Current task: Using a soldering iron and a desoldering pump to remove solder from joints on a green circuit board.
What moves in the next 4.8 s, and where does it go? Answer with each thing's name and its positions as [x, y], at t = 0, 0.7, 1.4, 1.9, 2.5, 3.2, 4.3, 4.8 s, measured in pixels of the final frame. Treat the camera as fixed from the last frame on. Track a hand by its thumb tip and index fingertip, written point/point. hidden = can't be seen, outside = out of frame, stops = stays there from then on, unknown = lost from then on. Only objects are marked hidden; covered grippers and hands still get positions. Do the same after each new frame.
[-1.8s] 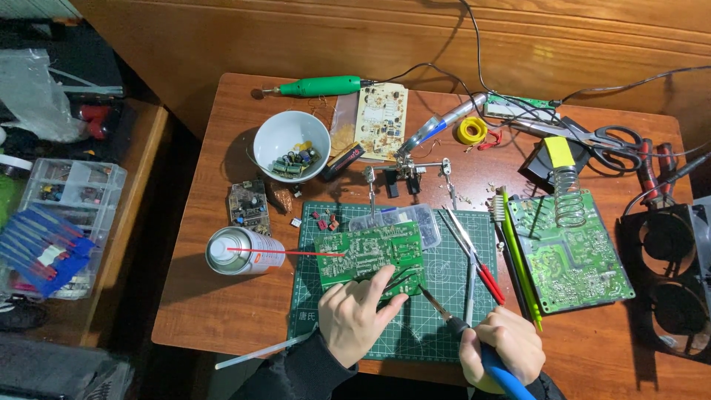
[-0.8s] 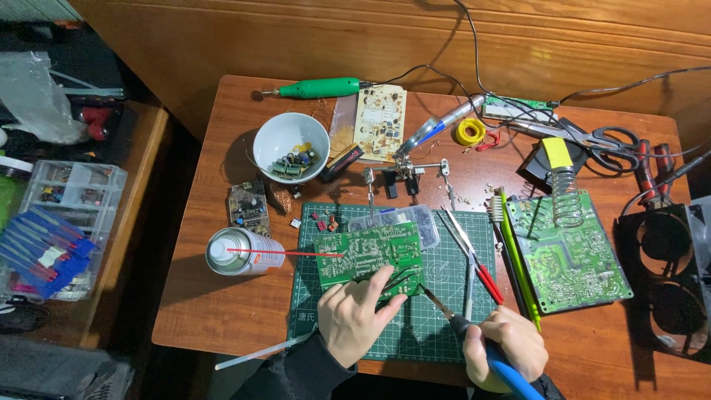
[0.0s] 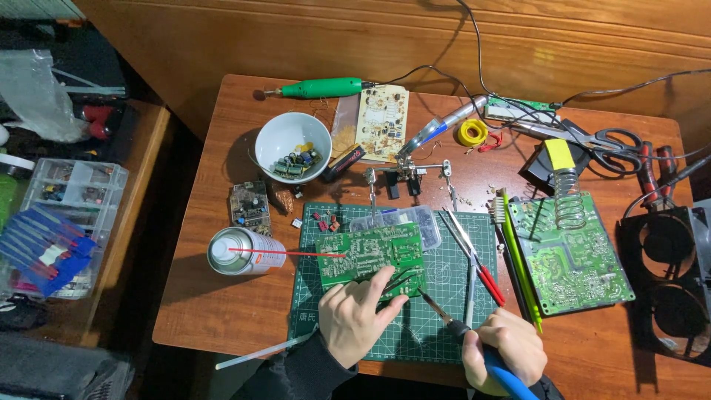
blue-handled soldering iron: [477, 344] [477, 346] [480, 349] [480, 348] [478, 347] [477, 347] [498, 347] [501, 349]
black curved tweezers: [394, 282] [394, 281] [394, 280] [393, 281] [394, 280] [394, 280] [421, 336] [430, 336]
left hand: [404, 294]/[389, 268] [404, 293]/[389, 267] [405, 292]/[389, 267] [403, 292]/[389, 268] [403, 292]/[389, 267] [404, 293]/[389, 267] [398, 313]/[413, 322] [425, 342]/[423, 330]
right hand: [470, 329]/[476, 348] [469, 328]/[478, 352] [473, 334]/[479, 356] [474, 331]/[478, 351] [469, 332]/[475, 352] [470, 333]/[475, 350] [507, 337]/[503, 344] [505, 335]/[500, 346]

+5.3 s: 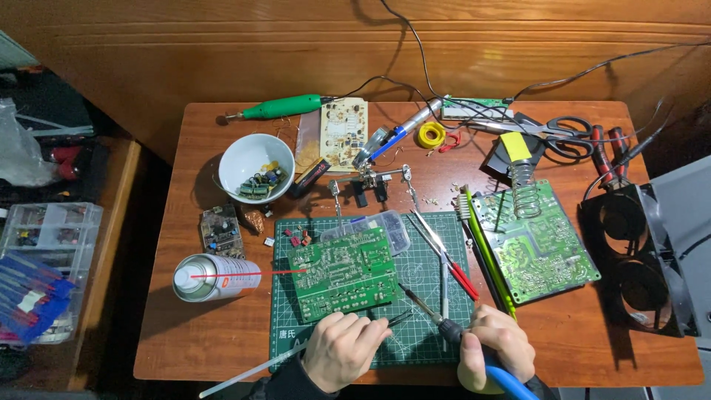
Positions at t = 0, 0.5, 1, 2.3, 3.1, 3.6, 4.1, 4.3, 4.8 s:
blue-handled soldering iron: [468, 346] [465, 345] [465, 345] [447, 343] stops
black curved tweezers: [391, 322] [389, 321] [390, 321] [345, 297] stops
left hand: [390, 328]/[383, 325] [388, 326]/[378, 327] [389, 325]/[377, 330] [343, 309]/[341, 301] stops
right hand: [468, 331]/[468, 343] [465, 329]/[467, 344] [465, 329]/[467, 343] [439, 326]/[446, 345] stops

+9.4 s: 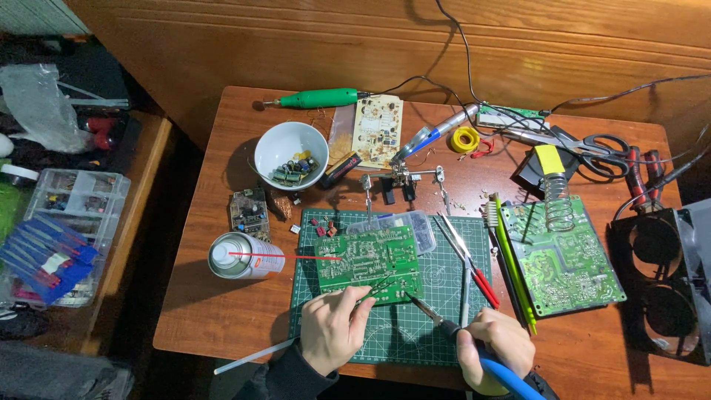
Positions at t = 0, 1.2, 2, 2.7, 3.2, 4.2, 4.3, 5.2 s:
left hand: [371, 300]/[367, 293] [357, 302]/[354, 291] stops

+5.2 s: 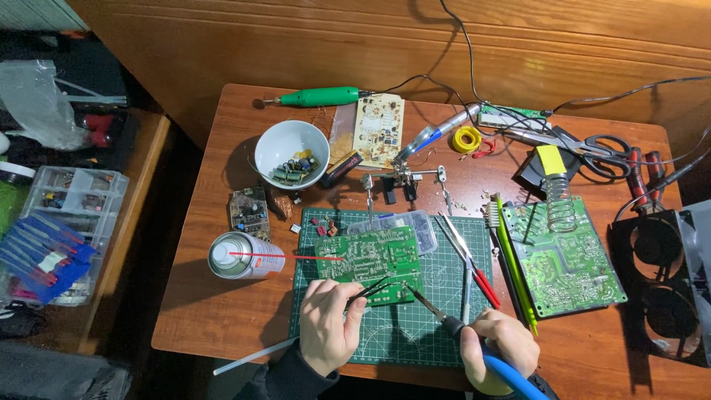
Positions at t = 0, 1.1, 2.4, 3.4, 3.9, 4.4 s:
green circuit board: [369, 267] [385, 267] stops

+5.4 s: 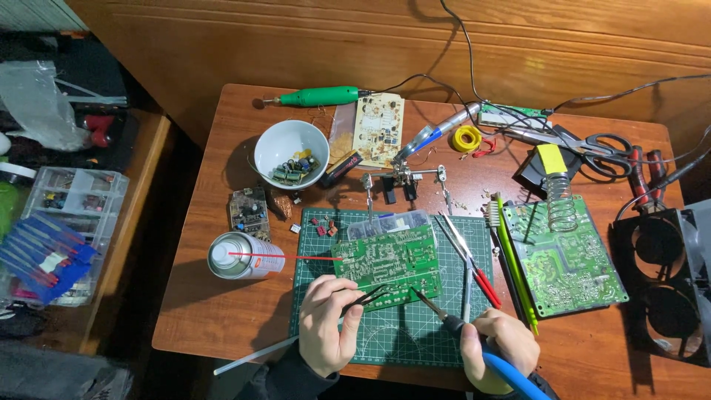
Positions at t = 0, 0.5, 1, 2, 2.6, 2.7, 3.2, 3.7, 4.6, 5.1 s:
blue-handled soldering iron: [472, 340] [471, 340] [477, 342] [478, 352] [485, 345] [490, 346] [506, 352] [504, 351] [502, 349] [482, 341]
black curved tweezers: [362, 299] [362, 299] [359, 296] [348, 291] [352, 298] [355, 302] [411, 314] [413, 323] [414, 327] hidden
left hand: [356, 307]/[360, 296] [356, 308]/[359, 298] [353, 304]/[356, 293] [345, 300]/[348, 291] [351, 307]/[352, 297] [355, 309]/[357, 299] [401, 315]/[408, 313] [412, 318]/[401, 330] [411, 324]/[402, 332] [355, 316]/[362, 304]
right hand: [469, 320]/[474, 341] [465, 321]/[472, 342] [473, 321]/[478, 344] [469, 335]/[475, 353] [483, 329]/[487, 345] [492, 329]/[489, 342] [515, 343]/[510, 347] [510, 340]/[506, 344] [507, 337]/[505, 342] [474, 324]/[476, 339]

